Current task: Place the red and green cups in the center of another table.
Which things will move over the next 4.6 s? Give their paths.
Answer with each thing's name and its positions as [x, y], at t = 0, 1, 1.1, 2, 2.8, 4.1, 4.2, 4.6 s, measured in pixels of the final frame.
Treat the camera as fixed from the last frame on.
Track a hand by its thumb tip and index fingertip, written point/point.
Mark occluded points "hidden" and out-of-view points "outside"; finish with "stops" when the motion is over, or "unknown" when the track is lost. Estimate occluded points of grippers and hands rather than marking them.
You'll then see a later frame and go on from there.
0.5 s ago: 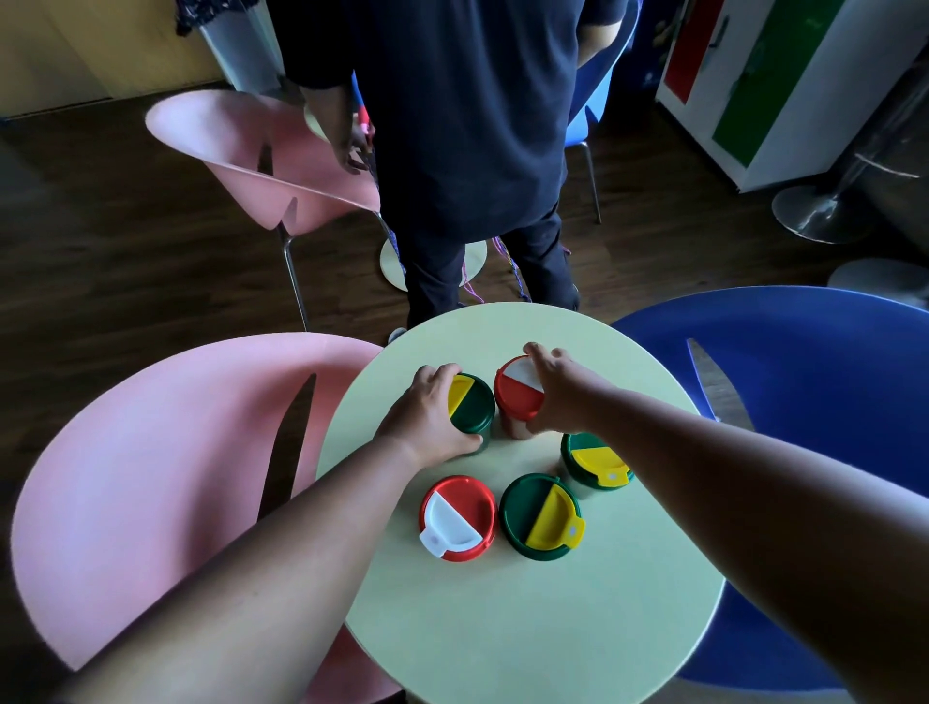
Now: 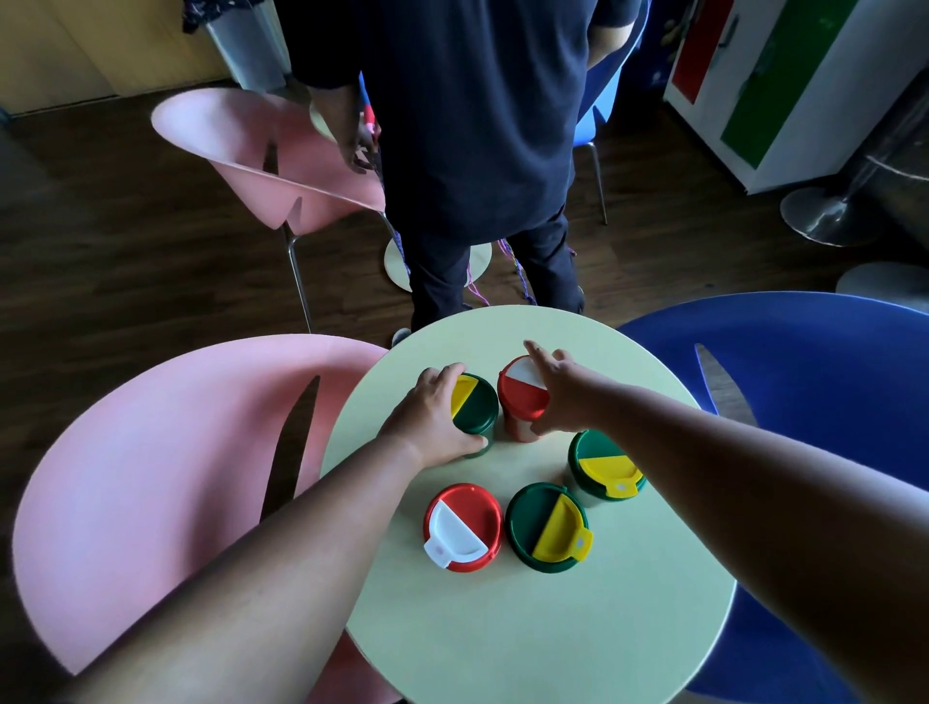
red cup with white flap: [463, 527] [464, 517] [462, 505] [469, 483] stops
green cup with yellow flap: [605, 464] [605, 464] [605, 464] [605, 464] [604, 460] [591, 440] [589, 439] [581, 440]
left hand: [485, 440]/[464, 365] [486, 557]/[455, 449] [485, 545]/[447, 433] [479, 519]/[456, 421] [559, 594]/[562, 480] [552, 574]/[564, 461] [545, 567]/[567, 463] [534, 555]/[567, 466]
right hand: [532, 433]/[527, 337] [479, 507]/[483, 475] [477, 490]/[479, 464] [490, 478]/[493, 449] [576, 488]/[590, 411] [570, 485]/[606, 421] [573, 483]/[601, 423] [586, 486]/[578, 400]

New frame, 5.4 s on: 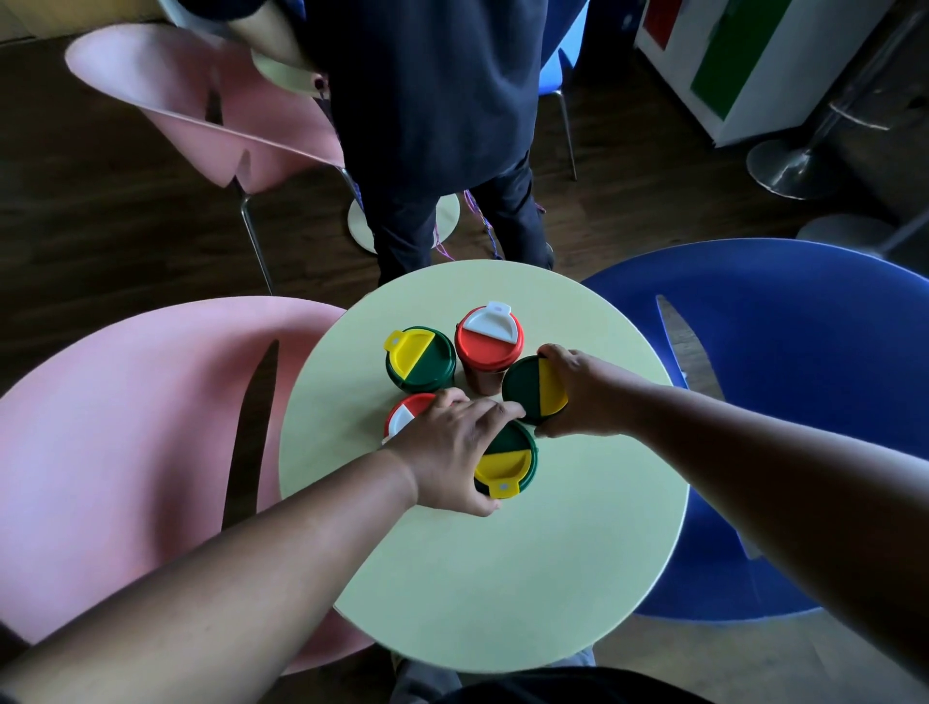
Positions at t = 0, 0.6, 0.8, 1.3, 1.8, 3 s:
red cup with white flap: [414, 421] [414, 421] [414, 421] [414, 421] [414, 421] [421, 446]
left hand: [499, 500]/[517, 413] [493, 437]/[475, 379] [429, 364]/[391, 319] [455, 381]/[413, 327] [460, 383]/[415, 330] [453, 476]/[417, 387]
right hand: [534, 433]/[537, 356] [532, 412]/[539, 330] [517, 358]/[526, 302] [481, 385]/[497, 301] [484, 388]/[494, 289] [530, 426]/[545, 350]

